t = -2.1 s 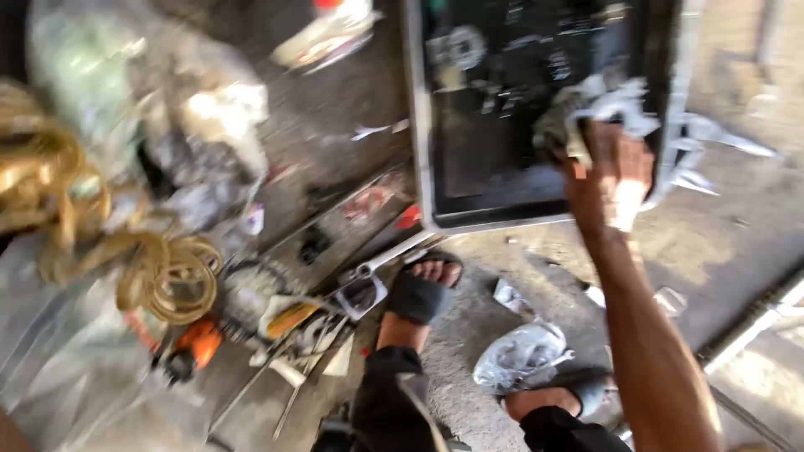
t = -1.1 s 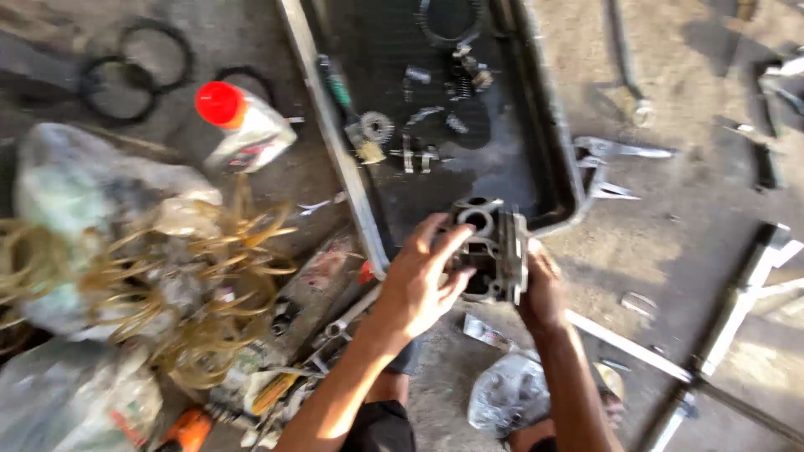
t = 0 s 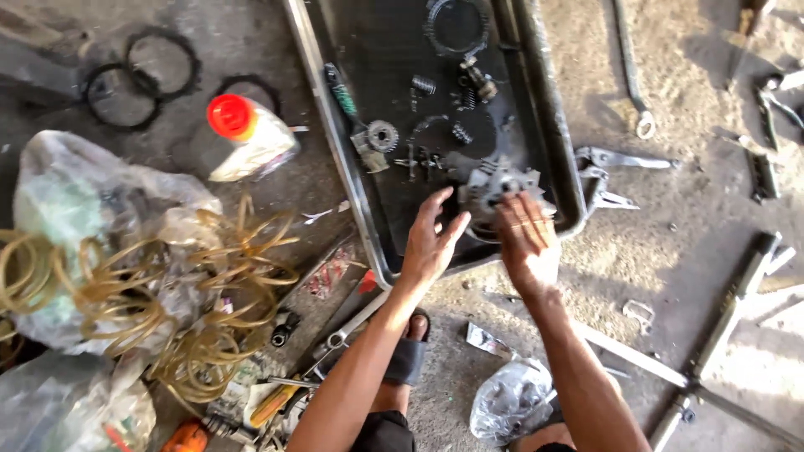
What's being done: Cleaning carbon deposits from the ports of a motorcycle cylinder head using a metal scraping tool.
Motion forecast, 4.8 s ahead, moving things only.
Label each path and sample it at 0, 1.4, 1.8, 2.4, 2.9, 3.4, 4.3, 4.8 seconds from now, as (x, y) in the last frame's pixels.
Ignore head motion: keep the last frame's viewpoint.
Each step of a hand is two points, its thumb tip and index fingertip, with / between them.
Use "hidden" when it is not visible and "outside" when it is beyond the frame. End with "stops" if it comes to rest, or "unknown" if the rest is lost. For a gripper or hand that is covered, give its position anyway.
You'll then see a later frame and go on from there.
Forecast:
aluminium motorcycle cylinder head: (500, 197) (497, 210) (499, 211) (500, 212) (498, 217) (492, 213) stops
small engine valve: hidden hidden hidden hidden hidden (438, 179) (410, 312) (564, 213)
left hand: (467, 215)/(451, 189) (474, 216)/(463, 186) (504, 232)/(497, 201) (493, 216)/(496, 202) (496, 208)/(503, 202) (426, 190)/(417, 178) (403, 313)/(402, 302) (275, 377)/(275, 370)
right hand: (495, 222)/(497, 208) (599, 213)/(582, 218) (521, 201)/(522, 215) (523, 210)/(518, 197) (523, 218)/(516, 198) (548, 226)/(550, 221) (436, 326)/(436, 309) (577, 213)/(582, 211)

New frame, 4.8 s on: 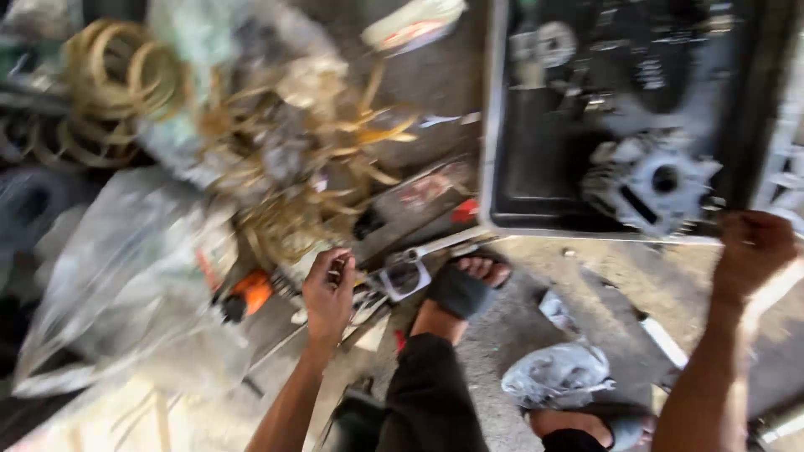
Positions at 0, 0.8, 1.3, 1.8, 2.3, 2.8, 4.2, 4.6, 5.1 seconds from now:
aluminium motorcycle cylinder head: (653, 183) (653, 183) (650, 167) (645, 152) (643, 160) (551, 338) (522, 367) stops
wooden-handled scraping knife: hidden hidden hidden (324, 263) (481, 199) (437, 246) (457, 402) (466, 433) (470, 435)
small engine valve: (717, 210) (724, 203) (729, 197) (729, 197) (729, 197) hidden hidden hidden hidden
left hand: (351, 259)/(352, 252) (381, 321)/(374, 318) (356, 338)/(350, 332) (308, 281)/(332, 261) (468, 186)/(507, 168) (482, 272)/(472, 251) (493, 387)/(515, 387) (502, 399)/(511, 397) (512, 399)/(518, 388)
right hand: (738, 215)/(748, 214) (627, 267)/(633, 265) (676, 197)/(686, 192) (653, 182)/(696, 178) (652, 191)/(673, 176) (561, 366)/(583, 309) (548, 383)/(563, 361) stops

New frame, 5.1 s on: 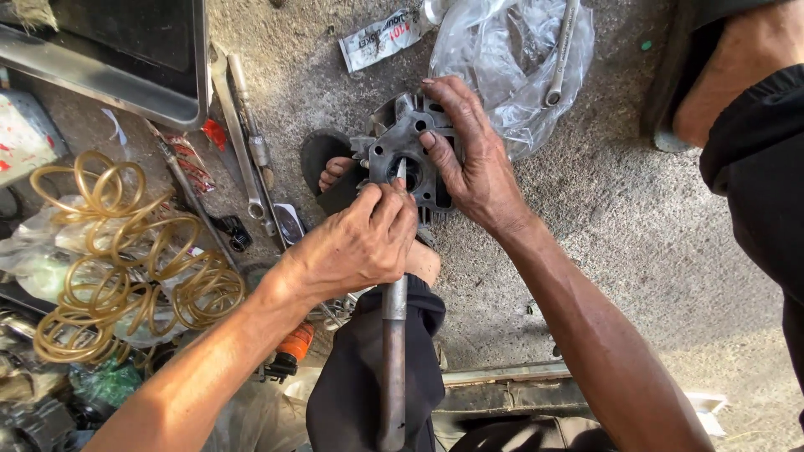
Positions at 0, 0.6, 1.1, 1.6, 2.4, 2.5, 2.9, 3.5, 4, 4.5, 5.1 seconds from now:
wooden-handled scraping knife: (394, 301) (354, 284) (314, 316) (325, 372) (377, 299) (377, 298) (393, 283) (406, 288) (320, 265) (339, 261) (332, 272)
left hand: (406, 210)/(409, 187) (391, 197)/(397, 186) (384, 227)/(386, 205) (381, 297)/(371, 267) (396, 221)/(399, 206) (395, 220)/(398, 204) (402, 203)/(403, 192) (400, 213)/(404, 194) (381, 199)/(390, 181) (388, 196)/(396, 185) (374, 194)/(379, 185)
right hand: (427, 136)/(428, 84) (427, 133)/(426, 83) (428, 132)/(428, 81) (428, 133)/(428, 83) (423, 134)/(423, 84) (423, 135)/(423, 83) (419, 135)/(419, 86) (418, 141)/(416, 93) (420, 138)/(417, 92) (417, 139)/(416, 91) (417, 139)/(413, 98)

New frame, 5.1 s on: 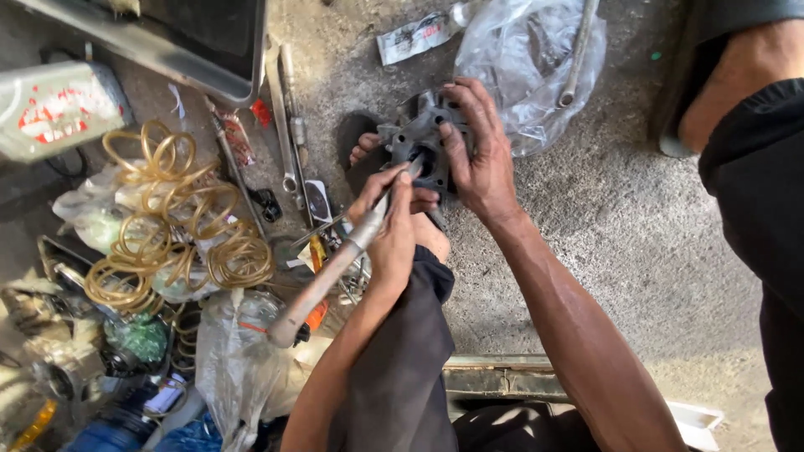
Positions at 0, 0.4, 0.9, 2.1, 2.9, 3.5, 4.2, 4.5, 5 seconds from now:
aluminium motorcycle cylinder head: (423, 148) (448, 136) (426, 147) (436, 159) (437, 157) (434, 156) (426, 147) stops
wooden-handled scraping knife: (359, 241) (345, 243) (397, 224) (367, 243) (372, 244) (399, 268) (368, 260) stops
left hand: (403, 175)/(408, 168) (400, 186)/(406, 176) (426, 174)/(432, 164) (423, 193)/(432, 188) (427, 193)/(435, 190) (439, 208)/(444, 198) (416, 198)/(414, 182) (418, 192)/(421, 177) (414, 190)/(418, 175)
right hand: (446, 127)/(446, 92) (479, 158)/(514, 132) (446, 111)/(454, 87) (483, 150)/(484, 114) (489, 153)/(488, 117) (483, 150)/(485, 117) (461, 104)/(457, 79) (460, 102)/(458, 79) (454, 108)/(454, 88)

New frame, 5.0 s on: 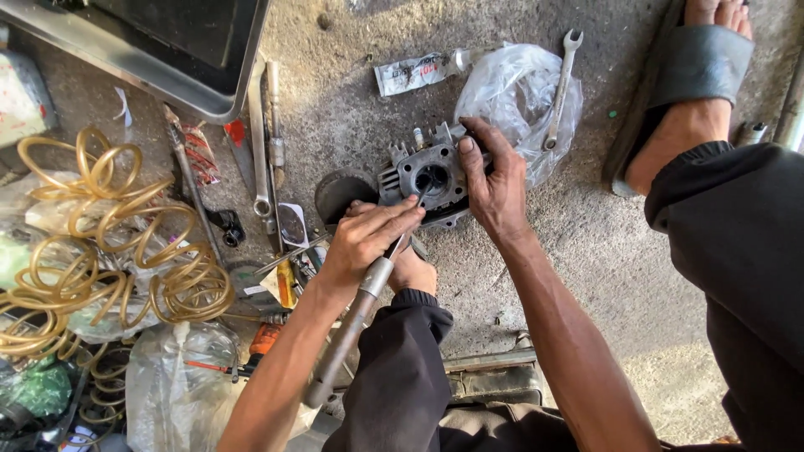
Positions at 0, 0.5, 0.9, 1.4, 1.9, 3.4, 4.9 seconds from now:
wooden-handled scraping knife: (372, 285) (384, 289) (390, 292) (390, 292) (393, 292) (334, 236) (375, 273)
left hand: (417, 218)/(421, 204) (416, 217)/(422, 209) (420, 221)/(426, 213) (419, 219)/(425, 211) (421, 217)/(428, 211) (402, 201)/(416, 197) (422, 215)/(429, 202)

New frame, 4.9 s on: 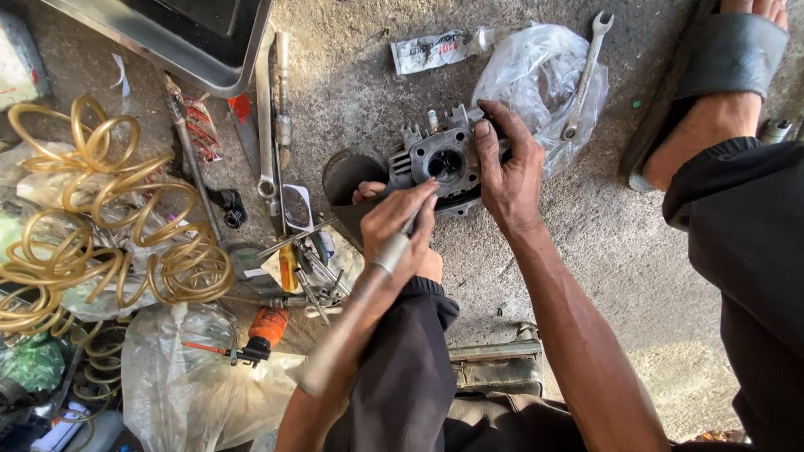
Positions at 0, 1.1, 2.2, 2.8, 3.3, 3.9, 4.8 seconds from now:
wooden-handled scraping knife: (383, 264) (394, 274) (347, 225) (349, 231) (362, 234) (364, 143) (388, 217)
left hand: (433, 206)/(440, 192) (435, 209)/(441, 195) (419, 192)/(424, 183) (425, 186)/(434, 181) (426, 188)/(435, 182) (430, 162)/(427, 160) (439, 181)/(444, 179)

